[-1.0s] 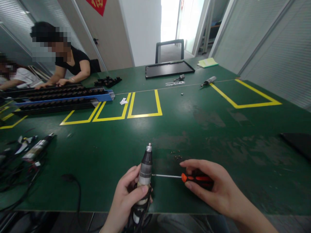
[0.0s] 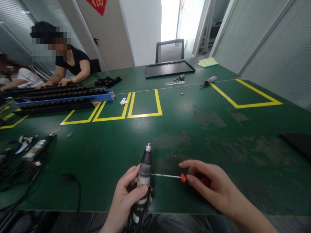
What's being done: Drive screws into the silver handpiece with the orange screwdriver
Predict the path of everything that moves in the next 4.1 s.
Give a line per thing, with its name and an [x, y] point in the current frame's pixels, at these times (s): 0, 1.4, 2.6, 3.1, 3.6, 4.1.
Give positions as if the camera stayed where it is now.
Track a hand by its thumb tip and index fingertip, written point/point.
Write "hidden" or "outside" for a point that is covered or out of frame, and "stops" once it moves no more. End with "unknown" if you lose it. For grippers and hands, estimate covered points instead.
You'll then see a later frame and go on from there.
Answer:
right hand: [186, 174]/[178, 168] [188, 173]/[177, 166] [187, 182]/[178, 170] [189, 180]/[179, 170] [188, 178]/[178, 169] [188, 173]/[176, 167]

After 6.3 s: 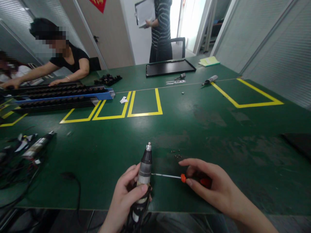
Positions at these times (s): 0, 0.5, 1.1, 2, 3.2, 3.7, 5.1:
right hand: [188, 177]/[178, 166] [188, 175]/[176, 164] [188, 174]/[176, 161] [189, 175]/[177, 163] [184, 175]/[183, 186] [185, 179]/[182, 177] [184, 184]/[189, 183]

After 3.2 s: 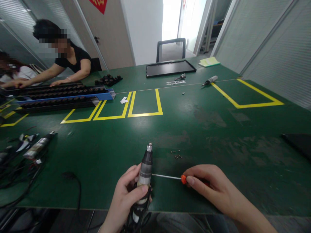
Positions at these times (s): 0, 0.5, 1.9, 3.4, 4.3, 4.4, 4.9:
right hand: [184, 175]/[183, 186] [185, 179]/[182, 178] [184, 184]/[189, 183] [185, 175]/[189, 189] [191, 181]/[182, 165] [189, 180]/[180, 167] [189, 179]/[181, 171]

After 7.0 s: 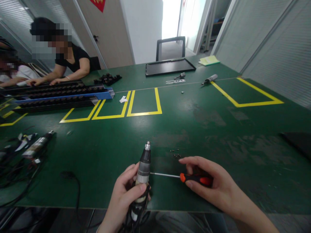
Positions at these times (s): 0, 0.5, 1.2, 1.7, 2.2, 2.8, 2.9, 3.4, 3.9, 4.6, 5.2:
right hand: [188, 178]/[179, 163] [187, 176]/[179, 166] [188, 178]/[179, 164] [187, 177]/[178, 165] [187, 176]/[180, 174] [186, 175]/[180, 173] [187, 177]/[180, 169] [187, 174]/[177, 168] [186, 174]/[177, 165] [188, 177]/[178, 167] [188, 179]/[180, 168]

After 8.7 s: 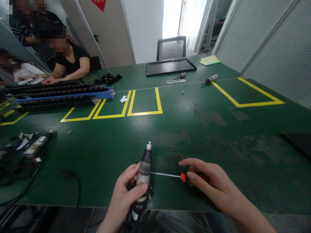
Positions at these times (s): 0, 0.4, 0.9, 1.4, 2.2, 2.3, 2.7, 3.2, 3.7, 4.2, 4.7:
right hand: [187, 173]/[178, 167] [189, 178]/[180, 167] [187, 173]/[178, 166] [187, 171]/[178, 164] [188, 170]/[178, 163] [188, 171]/[177, 164] [188, 179]/[179, 165] [187, 174]/[177, 167] [187, 179]/[178, 167] [187, 178]/[180, 174] [187, 181]/[184, 177]

